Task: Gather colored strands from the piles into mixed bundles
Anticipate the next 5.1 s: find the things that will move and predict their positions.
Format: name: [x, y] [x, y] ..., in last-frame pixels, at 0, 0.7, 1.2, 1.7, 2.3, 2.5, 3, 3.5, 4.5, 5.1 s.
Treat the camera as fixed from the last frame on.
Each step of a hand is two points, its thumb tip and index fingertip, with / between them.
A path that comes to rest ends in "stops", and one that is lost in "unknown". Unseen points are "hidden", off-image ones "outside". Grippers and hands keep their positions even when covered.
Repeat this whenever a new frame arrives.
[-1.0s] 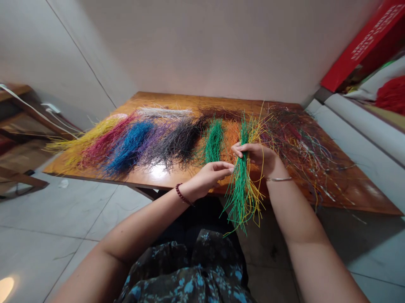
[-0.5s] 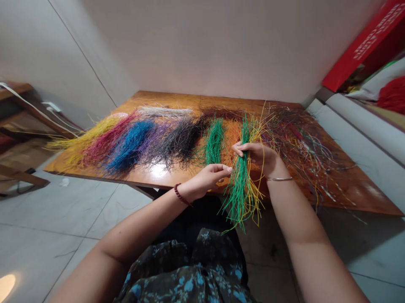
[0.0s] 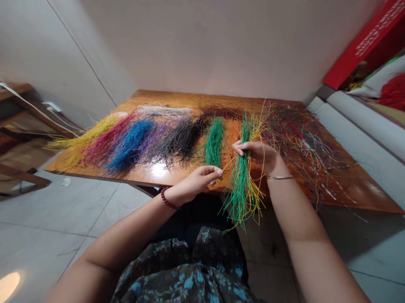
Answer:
left hand: [227, 173]/[221, 181] [148, 170]/[140, 173] unknown
right hand: [237, 149]/[243, 156] [237, 148]/[239, 154] [235, 150]/[237, 156] [234, 150]/[235, 156] [235, 151]/[238, 156] [235, 151]/[238, 157] [234, 150]/[239, 159] [235, 152]/[239, 160] [234, 155]/[217, 150] [234, 157]/[218, 152]

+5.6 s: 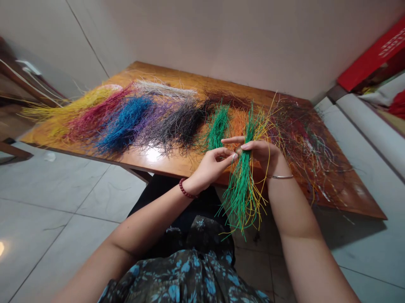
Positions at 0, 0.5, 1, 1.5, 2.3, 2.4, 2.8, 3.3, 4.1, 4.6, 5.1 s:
left hand: [240, 156]/[238, 160] [243, 157]/[240, 162] [242, 163]/[240, 162] [243, 161]/[239, 164] [235, 161]/[231, 166] [234, 162]/[231, 165] [240, 162]/[235, 165] [241, 165]/[235, 166] [243, 160]/[236, 166] [241, 161]/[237, 167] [239, 162]/[231, 170]

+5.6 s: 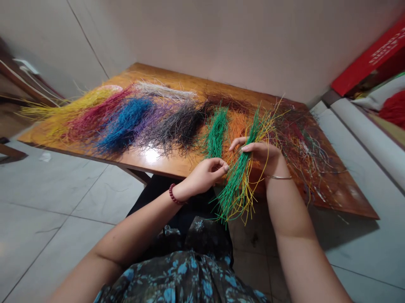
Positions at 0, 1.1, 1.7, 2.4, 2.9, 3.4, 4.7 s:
left hand: [232, 168]/[228, 174] [235, 169]/[230, 174] [231, 165]/[228, 173] [232, 167]/[229, 171] [230, 170]/[229, 168] [221, 172]/[220, 168] [226, 169]/[224, 173]

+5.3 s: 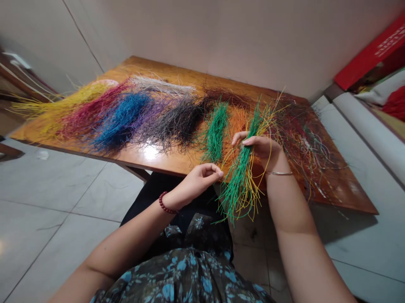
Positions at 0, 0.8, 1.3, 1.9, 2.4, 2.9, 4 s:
bundle of green and yellow strands: [244, 165] [247, 164] [254, 163] [257, 163] [247, 165] [244, 170] [243, 170]
long curved yellow strand: [228, 168] [218, 161] [201, 158] [171, 134] [183, 131] [226, 137] [220, 133]
left hand: [227, 173]/[222, 178] [215, 166]/[211, 170] [202, 160]/[197, 163] [175, 144]/[171, 148] [186, 141]/[182, 146] [230, 138]/[224, 142] [224, 136]/[220, 140]

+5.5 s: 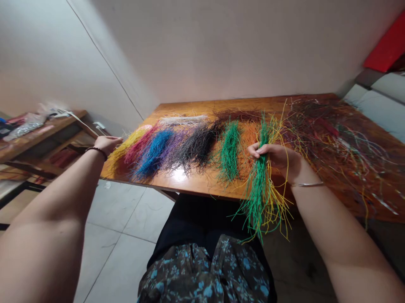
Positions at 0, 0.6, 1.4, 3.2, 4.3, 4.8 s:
left hand: [129, 139]/[121, 141] [175, 144]/[176, 140] [243, 193]/[238, 195] [149, 141]/[148, 139] [257, 170]/[248, 179] [252, 169]/[246, 176]
right hand: [257, 154]/[259, 158] [259, 149]/[263, 151] [259, 151]/[261, 154] [258, 152]/[258, 154] [251, 160]/[237, 156] [251, 161]/[235, 157]

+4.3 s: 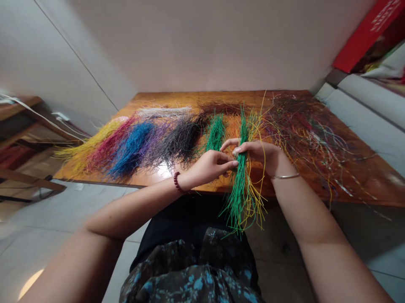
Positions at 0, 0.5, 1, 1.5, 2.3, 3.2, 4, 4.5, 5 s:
bundle of green and yellow strands: [244, 175] [243, 176] [242, 175] [242, 175] [259, 171] [254, 165] [247, 165] [244, 165] hidden
small wisp of green strands: hidden [223, 176] [218, 172] [213, 174] [192, 170] [202, 148] hidden hidden hidden
left hand: [242, 164]/[233, 173] [236, 163]/[231, 170] [230, 163]/[223, 169] [225, 159]/[219, 166] [205, 153]/[200, 160] [211, 131]/[208, 139] [211, 135]/[211, 135] [242, 154]/[238, 160] [237, 153]/[234, 159]
right hand: [236, 154]/[222, 150] [236, 155]/[220, 151] [234, 155]/[224, 154] [234, 155]/[230, 155] [244, 146]/[246, 146] [245, 141]/[247, 142] [241, 142]/[243, 144] [238, 145]/[234, 145] unknown

